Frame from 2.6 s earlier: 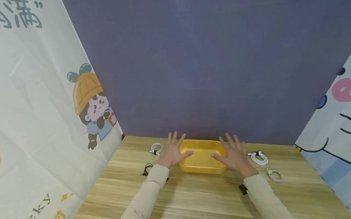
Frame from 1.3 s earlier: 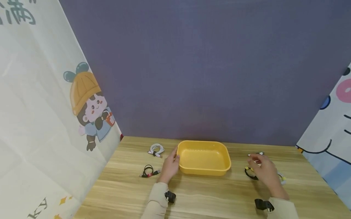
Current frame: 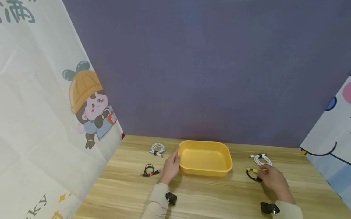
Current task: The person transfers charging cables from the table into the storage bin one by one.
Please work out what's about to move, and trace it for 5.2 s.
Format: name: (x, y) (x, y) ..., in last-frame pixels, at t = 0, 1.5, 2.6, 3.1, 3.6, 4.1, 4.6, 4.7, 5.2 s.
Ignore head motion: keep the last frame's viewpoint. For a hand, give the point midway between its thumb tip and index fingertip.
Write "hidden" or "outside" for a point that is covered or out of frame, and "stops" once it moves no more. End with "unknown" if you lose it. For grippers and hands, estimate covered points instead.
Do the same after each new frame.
black coiled cable with yellow plugs: (254, 175) (246, 172) (243, 154) (240, 152) (237, 151) (235, 150) (233, 150) (233, 150) (229, 150)
right hand: (262, 171) (252, 173) (250, 156) (248, 153) (244, 152) (242, 152) (240, 151) (240, 151) (236, 151)

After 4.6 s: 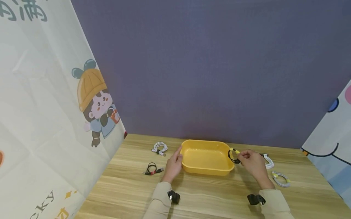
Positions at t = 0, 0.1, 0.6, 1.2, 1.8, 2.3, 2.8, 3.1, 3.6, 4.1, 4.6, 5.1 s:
black coiled cable with yellow plugs: (234, 156) (234, 156) (230, 156) (227, 156) (223, 157) (221, 158) (218, 160) (218, 160) (218, 163) (218, 164) stops
right hand: (242, 158) (241, 158) (237, 157) (233, 157) (230, 157) (227, 158) (223, 159) (222, 160) (222, 162) (222, 164) stops

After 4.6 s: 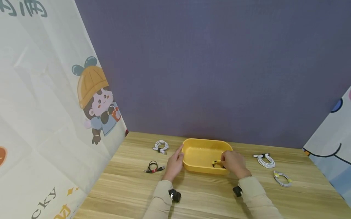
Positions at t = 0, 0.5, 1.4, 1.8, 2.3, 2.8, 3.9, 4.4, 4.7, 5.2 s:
right hand: (225, 165) (225, 164) (227, 166) (227, 165) (225, 164) (224, 162) (242, 153) (252, 154) (256, 154) (261, 157)

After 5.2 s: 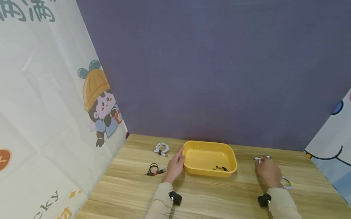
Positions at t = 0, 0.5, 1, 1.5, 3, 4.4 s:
white coiled cable with black strap: (265, 161) (265, 160) (268, 152) (267, 152) (262, 152) (261, 138)
left hand: (185, 152) (185, 152) (187, 149) (187, 149) (187, 149) (190, 145)
right hand: (262, 163) (263, 164) (264, 162) (263, 161) (263, 159) (257, 147)

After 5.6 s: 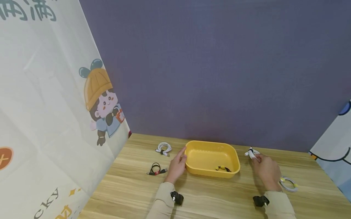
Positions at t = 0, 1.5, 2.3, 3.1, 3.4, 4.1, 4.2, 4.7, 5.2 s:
white coiled cable with black strap: (253, 154) (249, 145) (245, 151) (241, 150) (238, 150) (235, 151) (235, 151) (232, 151) (230, 151)
right hand: (258, 159) (253, 152) (248, 158) (244, 158) (243, 157) (239, 158) (239, 157) (237, 158) (235, 158)

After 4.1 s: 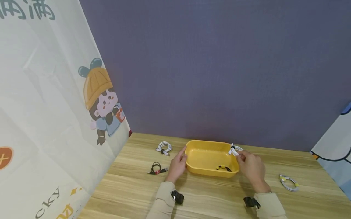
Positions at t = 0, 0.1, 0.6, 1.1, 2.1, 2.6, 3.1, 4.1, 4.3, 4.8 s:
white coiled cable with black strap: (236, 150) (235, 150) (233, 150) (231, 150) (225, 154) (223, 155) (221, 157) stops
right hand: (240, 156) (240, 156) (237, 157) (235, 157) (229, 159) (227, 161) (226, 163) (223, 163) stops

